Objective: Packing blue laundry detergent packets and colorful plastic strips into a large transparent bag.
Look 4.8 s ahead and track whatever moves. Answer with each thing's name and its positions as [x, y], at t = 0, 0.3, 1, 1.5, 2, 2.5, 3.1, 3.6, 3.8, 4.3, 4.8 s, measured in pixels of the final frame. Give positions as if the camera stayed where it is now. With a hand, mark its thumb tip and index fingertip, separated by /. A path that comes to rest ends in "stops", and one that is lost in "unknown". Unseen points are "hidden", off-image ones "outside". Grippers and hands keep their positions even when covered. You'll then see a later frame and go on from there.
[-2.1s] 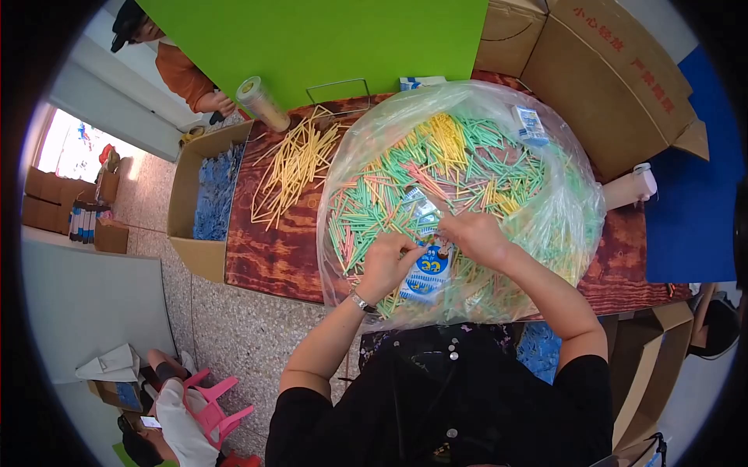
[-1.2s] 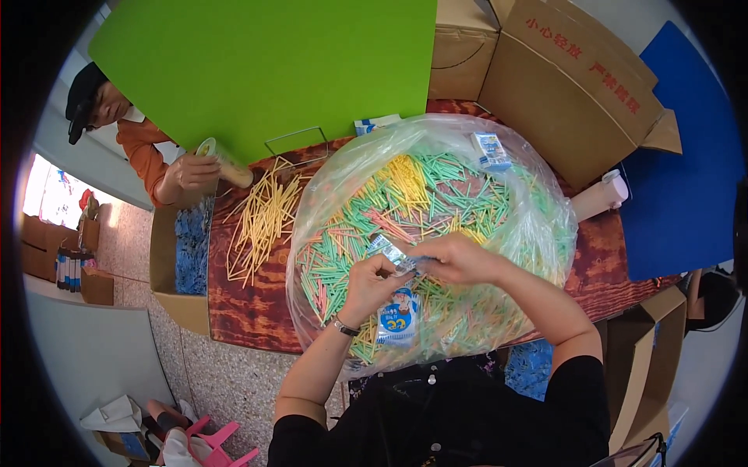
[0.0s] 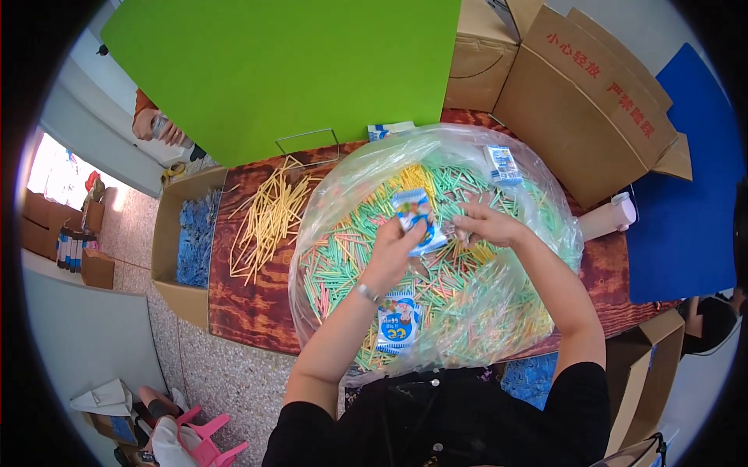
blue and white packet: [418, 222] [420, 232] [416, 253] [400, 246] [355, 272] [355, 273] [354, 275] [345, 279] stops
blue and white packet: [397, 323] [397, 323] [397, 323] [397, 323] [397, 323] [397, 323] [397, 320] [404, 300] [411, 286] [403, 273] [402, 272]
small bunch of plastic strips: [457, 224] [463, 220] [429, 245] hidden hidden hidden hidden hidden hidden hidden hidden
left hand: [425, 224]/[429, 218] [426, 235]/[426, 232] [411, 257]/[401, 251] [407, 254]/[402, 249] [345, 276]/[349, 270] [347, 277]/[347, 270] [349, 278]/[340, 266] [399, 300]/[394, 296] [410, 288]/[405, 292] [406, 281]/[393, 286] [403, 281]/[397, 283]
right hand: [452, 219]/[451, 225] [458, 232]/[448, 215] [454, 247]/[448, 236] [406, 260]/[384, 227] [404, 279]/[404, 268] [392, 251]/[391, 237] [403, 296]/[403, 282] [410, 285]/[409, 275] [417, 280]/[416, 266] [461, 165]/[454, 153] [410, 166]/[427, 179]

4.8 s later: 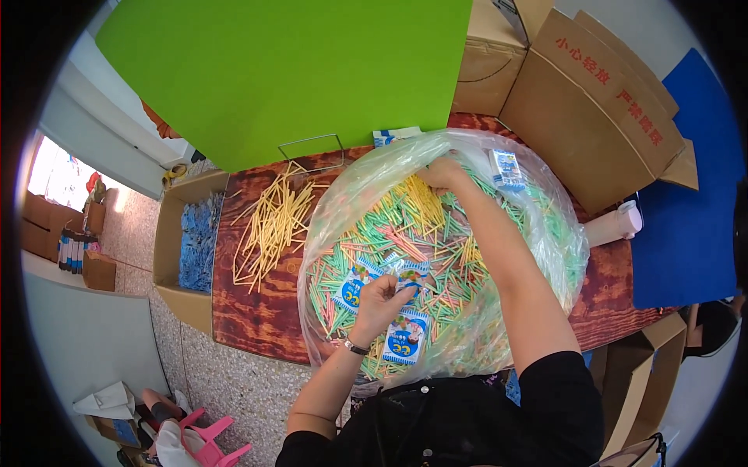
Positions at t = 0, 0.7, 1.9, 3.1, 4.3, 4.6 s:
blue and white packet: [410, 281] [401, 260] [398, 274] [358, 285] [348, 273] [347, 261]
bunch of yellow plastic strips: hidden [443, 185] [431, 259] hidden hidden hidden
left hand: [410, 290]/[405, 292] [404, 267]/[404, 258] [390, 270]/[395, 259] [351, 285]/[349, 280] [319, 256]/[332, 248] [346, 252]/[340, 237]
right hand: [417, 171]/[434, 184] [448, 196]/[455, 209] [452, 263]/[463, 258] [384, 279]/[393, 266] [367, 269]/[359, 225] [368, 252]/[364, 224]

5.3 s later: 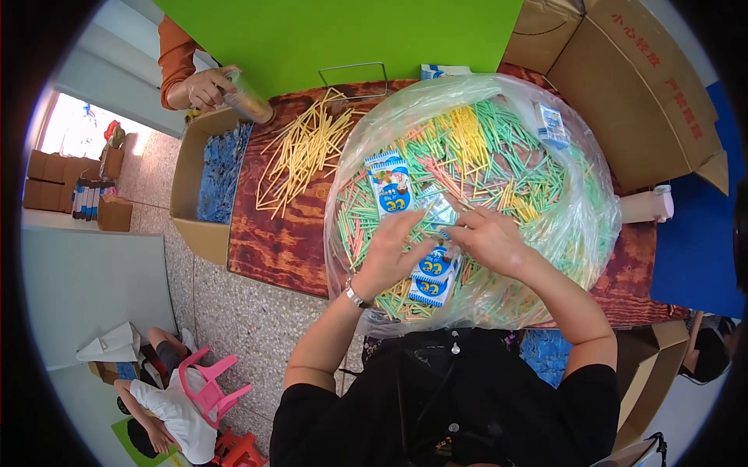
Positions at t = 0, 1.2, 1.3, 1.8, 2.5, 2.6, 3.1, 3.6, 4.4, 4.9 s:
blue and white packet: [436, 258] [437, 214] [439, 213] [438, 198] [430, 196] [429, 195] [435, 205] [397, 200] [390, 185] [390, 185]
blue and white packet: [429, 288] [429, 288] [429, 288] [429, 288] [429, 288] [429, 288] [429, 288] [429, 288] [436, 249] [427, 211]
bunch of yellow plastic strips: hidden hidden hidden [490, 147] [464, 183] [459, 184] [457, 201] hidden hidden hidden
left hand: [428, 241]/[423, 213] [434, 220]/[422, 227] [436, 217]/[422, 227] [431, 202]/[422, 204] [434, 209]/[419, 208] [434, 209]/[419, 208] [422, 212]/[424, 203] [393, 209]/[398, 202] [418, 228]/[409, 211] [424, 224]/[413, 229]
right hand: [457, 243]/[455, 231] [445, 99]/[437, 85] [449, 105]/[443, 93] [488, 157]/[488, 169] [486, 195]/[485, 186] [488, 197]/[488, 186] [482, 211]/[480, 195] [438, 229]/[435, 199] [452, 238]/[453, 227] [461, 145]/[455, 136]

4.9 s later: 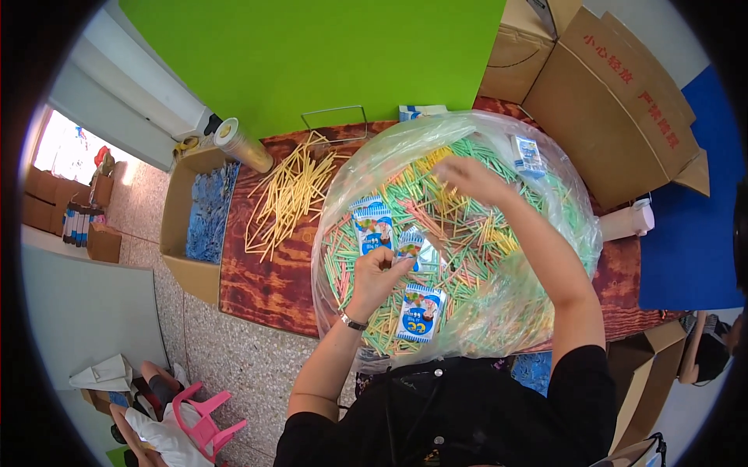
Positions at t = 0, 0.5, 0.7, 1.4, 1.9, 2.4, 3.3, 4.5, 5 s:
blue and white packet: [410, 251] [416, 254] [416, 254] [413, 242] [414, 247] [374, 253] [377, 238] stops
blue and white packet: [420, 314] [420, 314] [420, 314] [420, 314] [420, 314] [419, 312] [421, 279] [410, 259] [410, 247]
bunch of yellow plastic strips: hidden hidden hidden [449, 231] [435, 245] hidden hidden hidden hidden
left hand: [408, 263]/[398, 269] [414, 263]/[402, 272] [412, 263]/[400, 271] [412, 254]/[398, 255] [410, 257]/[407, 244] [377, 272]/[362, 242] [407, 280]/[404, 265] [409, 268]/[397, 273] [411, 261]/[397, 261]
right hand: [441, 184]/[435, 175] [435, 151]/[426, 139] [444, 154]/[438, 146] [467, 244]/[469, 233] [454, 248]/[453, 236] [434, 300]/[439, 277] [434, 263]/[433, 254] [430, 148]/[424, 138] [462, 194]/[472, 208]

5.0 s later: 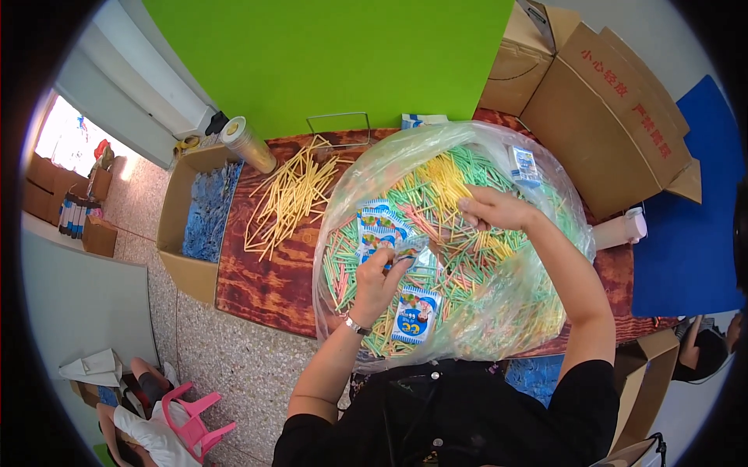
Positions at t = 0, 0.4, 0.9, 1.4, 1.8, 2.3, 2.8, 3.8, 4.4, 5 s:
blue and white packet: [409, 250] [409, 251] [411, 262] [379, 249] [377, 256] [372, 240] stops
blue and white packet: [414, 318] [414, 318] [414, 318] [414, 318] [414, 311] [411, 284] [407, 254] [405, 256] [401, 254] [404, 259]
bunch of yellow plastic strips: [460, 193] [437, 236] [421, 252] hidden hidden hidden hidden hidden hidden hidden
bunch of yellow plastic strips: hidden hidden hidden hidden hidden hidden hidden hidden [457, 215] [440, 242]
left hand: [408, 264]/[395, 263] [413, 262]/[399, 263] [408, 263]/[401, 258] [376, 257]/[372, 253] [370, 251]/[362, 252] [415, 290]/[411, 276] [409, 268]/[391, 276] [409, 268]/[393, 276] [405, 255]/[394, 255] [402, 260]/[395, 257]
right hand: [460, 200]/[469, 213] [453, 248]/[457, 238] [441, 252]/[437, 234] [400, 248]/[397, 232] [425, 305]/[436, 287] [435, 273]/[424, 261] [438, 182]/[437, 176] [431, 156]/[432, 149] [467, 232]/[473, 234] [464, 254]/[473, 246]

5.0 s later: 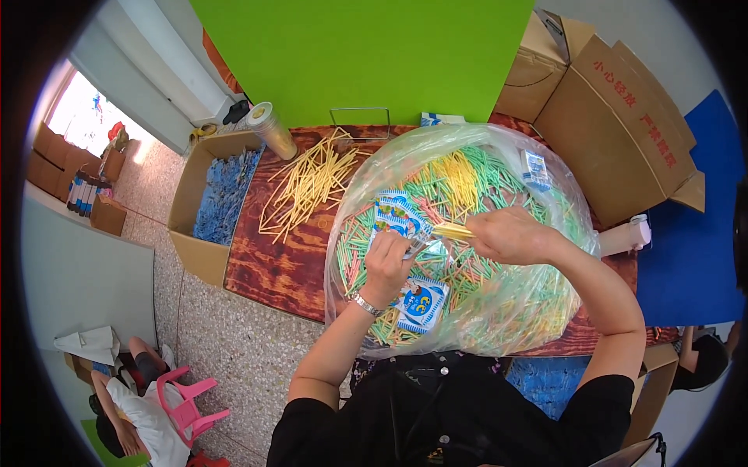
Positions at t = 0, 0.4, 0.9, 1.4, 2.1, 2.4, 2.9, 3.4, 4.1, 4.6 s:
blue and white packet: [418, 244] [417, 243] [416, 248] [411, 247] [413, 258] [412, 259] [412, 253] [418, 256] [421, 242] [404, 254]
bunch of yellow plastic strips: [452, 231] [447, 240] [448, 244] [447, 244] [449, 247] [449, 245] [445, 244] [448, 248] hidden hidden
left hand: [415, 249]/[409, 244] [418, 250]/[407, 247] [421, 253]/[408, 250] [423, 255]/[406, 253] [419, 261]/[410, 260] [420, 264]/[409, 260] [426, 262]/[409, 257] [417, 261]/[414, 253] [440, 255]/[429, 231] [407, 273]/[390, 245]
right hand: [475, 244]/[483, 238] [472, 250]/[476, 243] [474, 255]/[478, 244] [472, 254]/[474, 246] [472, 252]/[477, 247] [472, 251]/[479, 244] [471, 248]/[476, 240] [473, 252]/[479, 245] [442, 248]/[425, 198] [436, 241]/[428, 232]

